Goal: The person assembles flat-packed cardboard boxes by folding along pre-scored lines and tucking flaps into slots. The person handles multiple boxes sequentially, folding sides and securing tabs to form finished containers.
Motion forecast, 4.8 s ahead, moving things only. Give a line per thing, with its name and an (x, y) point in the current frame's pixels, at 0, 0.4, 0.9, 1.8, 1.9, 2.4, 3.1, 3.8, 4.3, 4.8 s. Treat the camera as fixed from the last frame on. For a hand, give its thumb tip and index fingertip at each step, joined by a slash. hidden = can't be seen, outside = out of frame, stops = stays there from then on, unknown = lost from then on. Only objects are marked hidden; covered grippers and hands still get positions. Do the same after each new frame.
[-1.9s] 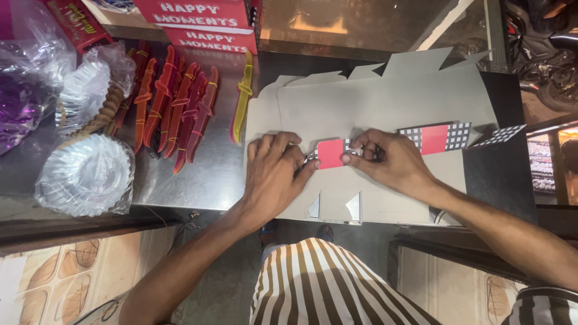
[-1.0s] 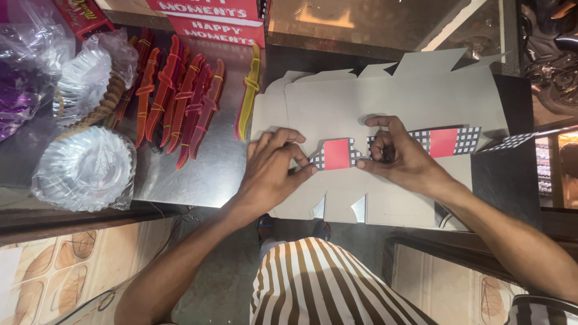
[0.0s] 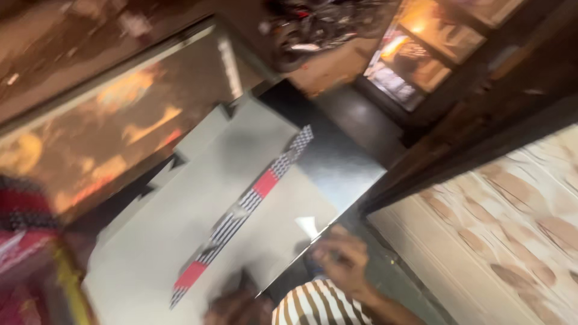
red and checkered Happy Moments cardboard box: (203, 203) (203, 203) (174, 221) (141, 263) (145, 267) (145, 291) (145, 290) (177, 258) (170, 267) (135, 292)
left hand: (258, 296)/(244, 288) (275, 292)/(261, 283) (274, 269)/(264, 262) (234, 247)/(214, 234) (243, 247)/(231, 239) (246, 261)/(238, 249) (250, 272)/(244, 244) (228, 319)/(204, 307) (226, 323)/(201, 314) (251, 271)/(227, 255)
right hand: (314, 250)/(314, 245) (286, 289)/(287, 284) (283, 162)/(279, 130) (297, 209)/(289, 210) (289, 212)/(286, 203) (277, 247)/(271, 235) (274, 244)/(278, 231) (278, 243)/(276, 231) (272, 249)/(272, 235) (275, 243)/(273, 233)

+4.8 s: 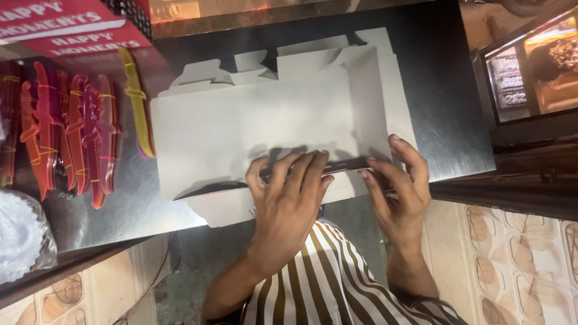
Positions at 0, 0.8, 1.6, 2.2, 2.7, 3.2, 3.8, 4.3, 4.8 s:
red and checkered Happy Moments cardboard box: (275, 126) (282, 126) (282, 128) (276, 126) (308, 83) (320, 89) (302, 98) (299, 94) (291, 91)
left hand: (333, 180)/(321, 150) (306, 42)/(311, 22) (290, 61)/(306, 54) (323, 63)/(319, 48) (212, 30)/(203, 8) (258, 156)/(206, 111) (246, 149)/(199, 118) (255, 141)/(212, 127) (259, 146)/(215, 131)
right hand: (362, 169)/(370, 158) (356, 44)/(369, 24) (349, 43)/(352, 42) (339, 52)/(338, 44) (455, 27)/(447, 20) (349, 153)/(350, 123) (337, 119)/(343, 100) (328, 167)/(327, 153) (287, 159)/(299, 145)

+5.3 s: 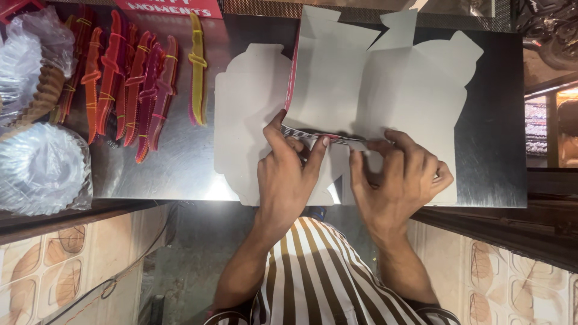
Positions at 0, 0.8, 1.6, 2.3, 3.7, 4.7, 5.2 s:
red and checkered Happy Moments cardboard box: (370, 95) (401, 81) (371, 105) (368, 101) (381, 101) (373, 141) (378, 146)
left hand: (325, 141)/(282, 117) (354, 192)/(340, 166) (287, 127)/(273, 109) (292, 83)/(284, 55) (306, 117)/(290, 83) (292, 157)/(296, 125) (300, 149)/(297, 122)
right hand: (353, 148)/(375, 149) (405, 139)/(403, 133) (433, 113)/(436, 101) (424, 111)/(425, 98) (425, 114)/(430, 97) (425, 153)/(437, 130) (421, 165)/(436, 136)

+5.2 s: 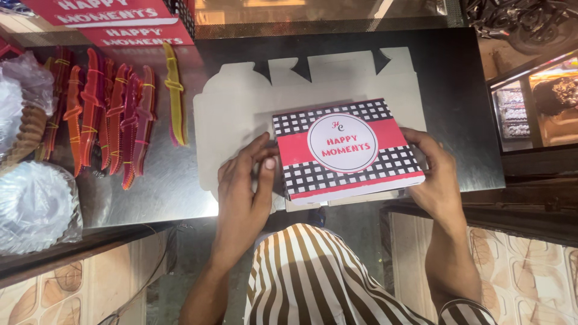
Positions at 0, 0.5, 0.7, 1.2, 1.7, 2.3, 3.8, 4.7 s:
left hand: (268, 162)/(264, 137) (281, 169)/(269, 141) (279, 168)/(266, 140) (278, 166)/(261, 139) (281, 168)/(264, 141) (309, 216)/(291, 157) (301, 207)/(293, 163) (294, 217)/(299, 208)
right hand: (391, 161)/(401, 132) (423, 153)/(400, 140) (424, 157)/(402, 139) (416, 158)/(398, 137) (401, 164)/(398, 139) (393, 205)/(387, 162) (374, 202)/(384, 168) (374, 199)/(384, 166)

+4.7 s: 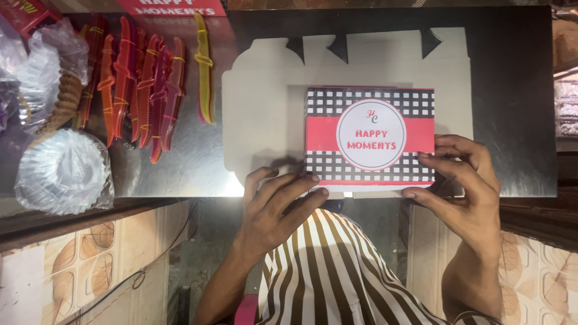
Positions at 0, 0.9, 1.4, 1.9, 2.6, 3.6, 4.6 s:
red and checkered Happy Moments cardboard box: (370, 137) (365, 136) (369, 137) (368, 137) (367, 130) (370, 111) (371, 107)
left hand: (318, 206)/(324, 197) (350, 206)/(356, 191) (354, 203)/(359, 173) (356, 194)/(361, 171) (349, 191)/(363, 178) (321, 187)/(325, 175) (321, 181)/(325, 164)
right hand: (405, 196)/(421, 161) (403, 196)/(419, 159) (405, 196)/(417, 168) (389, 198)/(397, 179) (384, 184)/(390, 173) (429, 160)/(421, 149) (431, 156)/(420, 142)

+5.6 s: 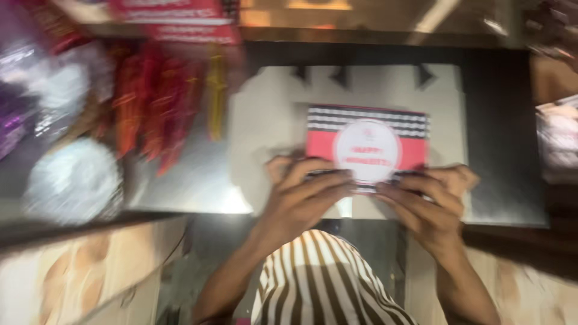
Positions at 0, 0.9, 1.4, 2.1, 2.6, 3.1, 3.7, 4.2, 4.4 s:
red and checkered Happy Moments cardboard box: (367, 149) (358, 157) (346, 151) (361, 152) hidden hidden hidden hidden hidden
flat grey cardboard box blank: (294, 126) (294, 126) (294, 126) (294, 126) (294, 126) (294, 126) (294, 126) (355, 137) (359, 132)
left hand: (337, 202)/(348, 188) (295, 200)/(303, 196) (279, 188)/(280, 181) (287, 182)/(284, 148) outside outside (235, 103)/(186, 57) (397, 192)/(384, 169) (408, 193)/(396, 168)
right hand: (380, 202)/(384, 187) (409, 220)/(414, 203) (421, 221)/(427, 203) (420, 195)/(422, 163) (369, 203)/(367, 188) (395, 209)/(394, 198) (485, 172)/(495, 164) (443, 161)/(474, 151) (456, 155)/(481, 148)

